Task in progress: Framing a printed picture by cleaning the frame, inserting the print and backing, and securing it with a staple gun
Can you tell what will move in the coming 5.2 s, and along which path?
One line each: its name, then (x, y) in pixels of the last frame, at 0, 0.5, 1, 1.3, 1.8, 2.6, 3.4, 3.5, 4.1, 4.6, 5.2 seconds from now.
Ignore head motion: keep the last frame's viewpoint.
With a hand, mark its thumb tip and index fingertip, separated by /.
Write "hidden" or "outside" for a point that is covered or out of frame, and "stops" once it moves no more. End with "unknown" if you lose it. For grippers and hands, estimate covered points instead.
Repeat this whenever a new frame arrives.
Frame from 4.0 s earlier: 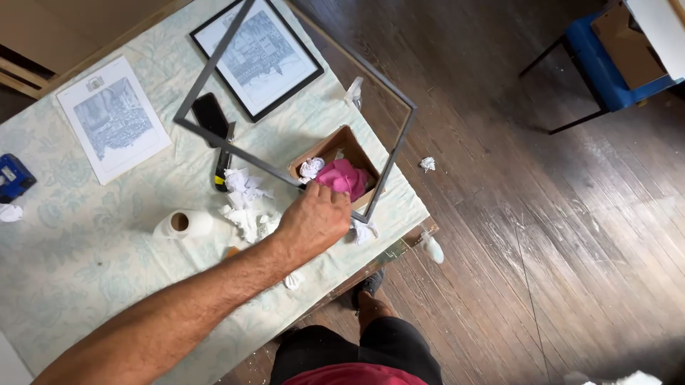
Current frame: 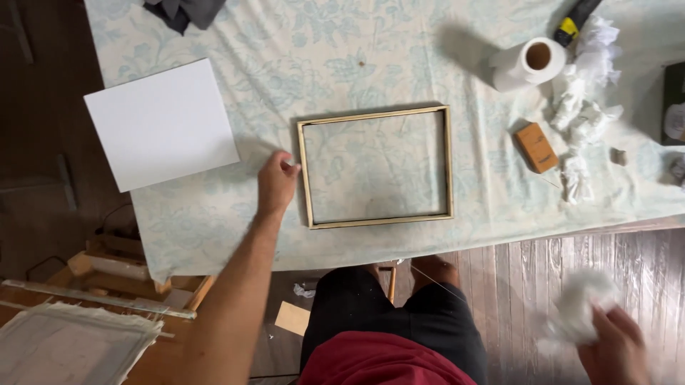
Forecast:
black and wood picture frame: (376, 167) (378, 165) (380, 163) (380, 162) (375, 164) (377, 172) (379, 153) stops
crumpled white paper towel: (580, 308) (452, 187) (448, 177) (441, 174) (532, 190) (533, 231) (536, 215) stops
blue cityscape print: outside outside outside outside outside outside outside outside outside (362, 137) (379, 195)
left hand: (299, 168)/(298, 162) (302, 176)/(302, 170) (304, 175)/(303, 169) (302, 174)/(302, 167) (303, 176)/(301, 170) (312, 204)/(311, 200) outside outside outside (269, 87)/(285, 84) (275, 129)/(330, 135)
right hand: (571, 291)/(560, 300) (454, 174)/(454, 184) (450, 165)/(446, 171) (443, 158)/(460, 179) (531, 177)/(544, 204) (541, 222)/(543, 225) outside outside outside (442, 147)/(423, 133) (483, 217)/(488, 194)

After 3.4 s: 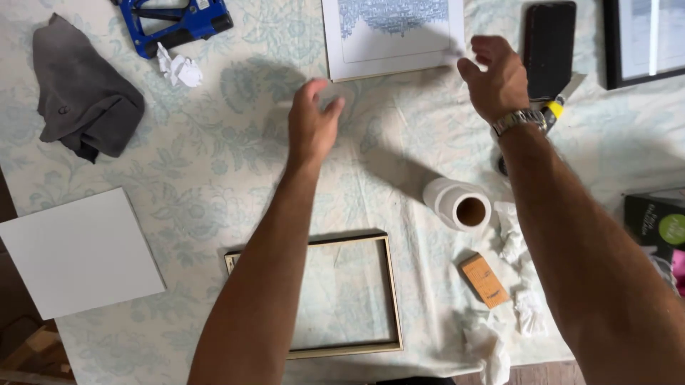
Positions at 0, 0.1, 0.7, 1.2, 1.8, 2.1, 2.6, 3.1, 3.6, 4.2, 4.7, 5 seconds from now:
blue cityscape print: (394, 30) (394, 30) (399, 35) (233, 375) outside outside outside outside outside outside outside outside
left hand: (340, 101)/(325, 85) (346, 83)/(330, 70) (342, 62)/(318, 50) (169, 248)/(194, 233) (138, 363)/(219, 338) (231, 362)/(266, 347) (349, 362)/(354, 363) (334, 335)/(337, 337) outside outside/(232, 369) (240, 331)/(234, 319) (242, 337)/(225, 316)
right hand: (461, 62)/(473, 45) (456, 57)/(469, 37) (420, 69)/(423, 43) outside outside/(411, 383) outside outside outside outside outside/(407, 364) (382, 332)/(389, 308) (389, 328)/(403, 299)

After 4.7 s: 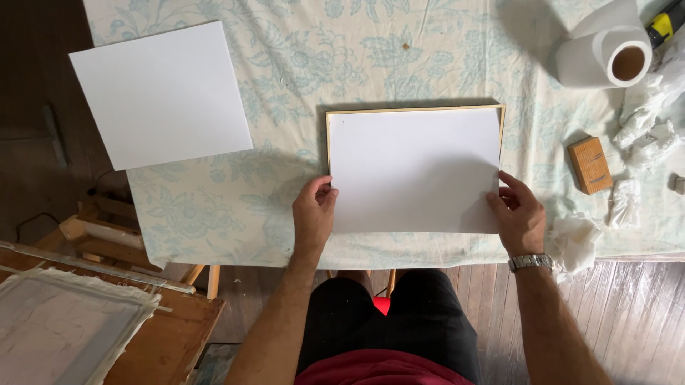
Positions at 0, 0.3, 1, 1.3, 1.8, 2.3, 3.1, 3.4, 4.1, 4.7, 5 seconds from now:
blue cityscape print: (415, 172) (408, 151) (408, 151) (408, 151) (408, 151) (408, 151) (408, 151) hidden hidden hidden hidden
white backing board: (163, 95) (163, 95) (163, 95) (163, 95) (155, 107) (376, 221) (420, 199) (419, 175) (412, 167) (413, 168) (414, 180)
left hand: (336, 190)/(331, 179) (338, 196)/(322, 174) (182, 138)/(129, 147) (124, 160)/(81, 160) (101, 176)/(89, 166) (287, 266)/(274, 235) (339, 194)/(333, 180) (336, 172)/(330, 157) (344, 165)/(325, 152) (345, 173)/(325, 152) (351, 189)/(330, 183)
right hand: (490, 195)/(499, 174) (487, 200)/(508, 171) (480, 208)/(497, 179) (461, 232)/(471, 208) (386, 238)/(388, 222) (483, 222)/(481, 204) (502, 210)/(513, 194) (497, 183)/(509, 165) (486, 157)/(503, 156) (492, 160)/(508, 140) (483, 180)/(501, 179)

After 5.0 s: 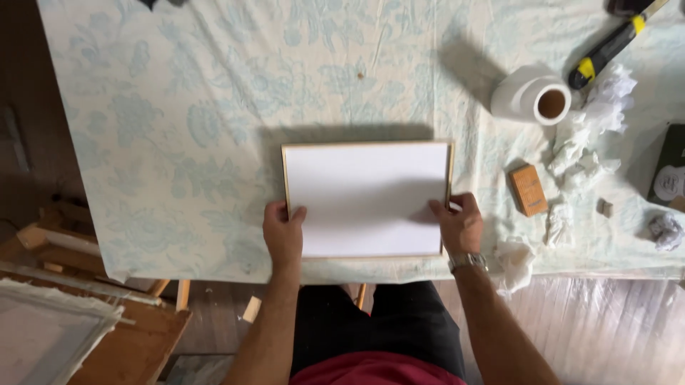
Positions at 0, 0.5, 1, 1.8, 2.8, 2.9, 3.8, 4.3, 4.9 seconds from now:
black and wood picture frame: (367, 199) (401, 285) (452, 384) (373, 257) (382, 206) (385, 200) (346, 244) (329, 192) (313, 182)
blue cityscape print: hidden (399, 270) (440, 333) (373, 251) (382, 209) (385, 201) hidden hidden hidden
white backing board: (367, 199) hidden hidden hidden hidden hidden (347, 238) (331, 191) (312, 183)
small wooden block: (528, 189) (528, 189) (528, 189) (528, 189) (528, 189) (528, 189) (528, 189) (528, 189) (539, 202)
left hand: (307, 206)/(287, 200) (267, 260)/(253, 242) (220, 273)/(243, 263) (276, 223)/(297, 196) (406, 86)/(410, 83) (403, 79)/(409, 75) (213, 236)/(239, 216) (320, 273)/(320, 268) (325, 256)/(326, 264)
right hand: (430, 200)/(449, 199) (483, 246)/(494, 236) (585, 319)/(615, 318) (459, 268)/(455, 270) (371, 294)/(383, 299) (374, 293)/(384, 288) (482, 311)/(442, 261) (371, 113)/(356, 108) (484, 161)/(500, 135)

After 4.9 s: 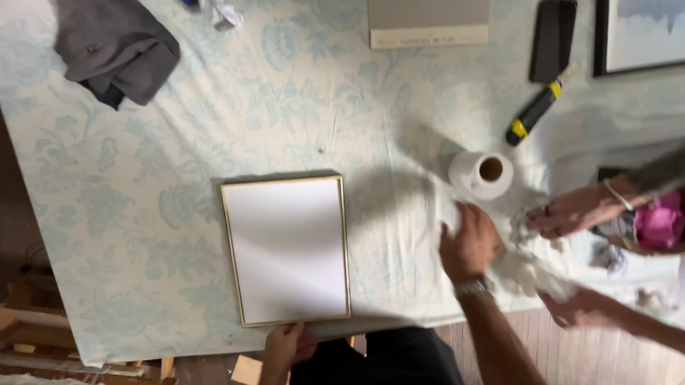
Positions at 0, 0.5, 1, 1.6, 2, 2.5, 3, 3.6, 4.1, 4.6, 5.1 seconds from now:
small wooden block: (499, 249) (343, 239) (200, 255) (202, 252) (211, 224) (214, 195) (228, 192) (231, 190) (239, 191) (237, 190) (238, 227)
blue staple gun: (190, 3) (190, 3) outside (216, 72) (209, 99) (203, 169) (193, 211) (171, 209) (174, 205) (177, 206) (196, 261)
left hand: (305, 323)/(307, 330) (346, 237)/(340, 222) (189, 241)/(194, 242) (177, 240)/(191, 240) (192, 222)/(192, 227) (198, 203)/(184, 190) (234, 208)/(192, 192) (227, 207)/(184, 186) (233, 208)/(198, 180) (232, 206)/(197, 181) (237, 248)/(197, 218)
right hand: (442, 224)/(451, 201) (347, 213)/(353, 191) outside/(191, 6) (292, 83)/(289, 77) (259, 102)/(256, 58) (274, 176)/(281, 157) (265, 219)/(267, 203) (244, 214)/(252, 199) (245, 215)/(258, 203) (247, 213)/(267, 204) (263, 259)/(272, 245)

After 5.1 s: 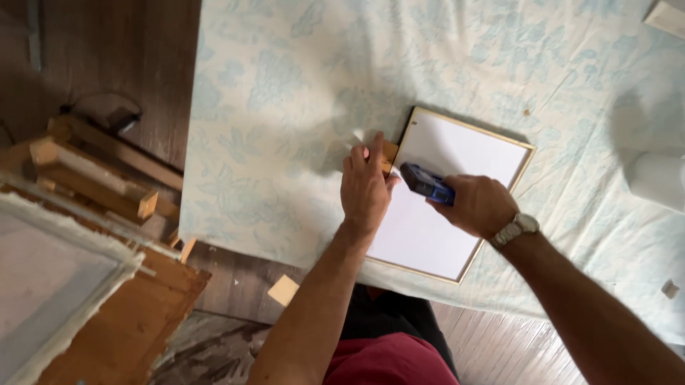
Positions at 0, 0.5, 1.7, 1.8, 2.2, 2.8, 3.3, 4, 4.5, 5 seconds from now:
small wooden block: (386, 157) (380, 178) (358, 236) (358, 240) (358, 238) (357, 237) (358, 236) (339, 227) hidden hidden
blue staple gun: (427, 184) (412, 205) (406, 253) (399, 265) (389, 267) (385, 267) (385, 266) (549, 295) (555, 295) (555, 295)
left hand: (399, 179)/(379, 134) (386, 201)/(370, 159) (371, 253)/(351, 216) (370, 258)/(350, 221) (365, 259)/(348, 222) (363, 259)/(347, 220) (361, 257)/(347, 219) (347, 241)/(335, 212) (393, 187)/(390, 155) (465, 128)/(455, 120)
right hand: (438, 202)/(447, 190) (422, 225)/(429, 213) (413, 273)/(421, 260) (406, 285)/(414, 271) (397, 288)/(407, 275) (397, 288)/(405, 276) (397, 287)/(407, 276) (544, 285)/(539, 298) (575, 314)/(592, 319) (431, 264)/(425, 264)

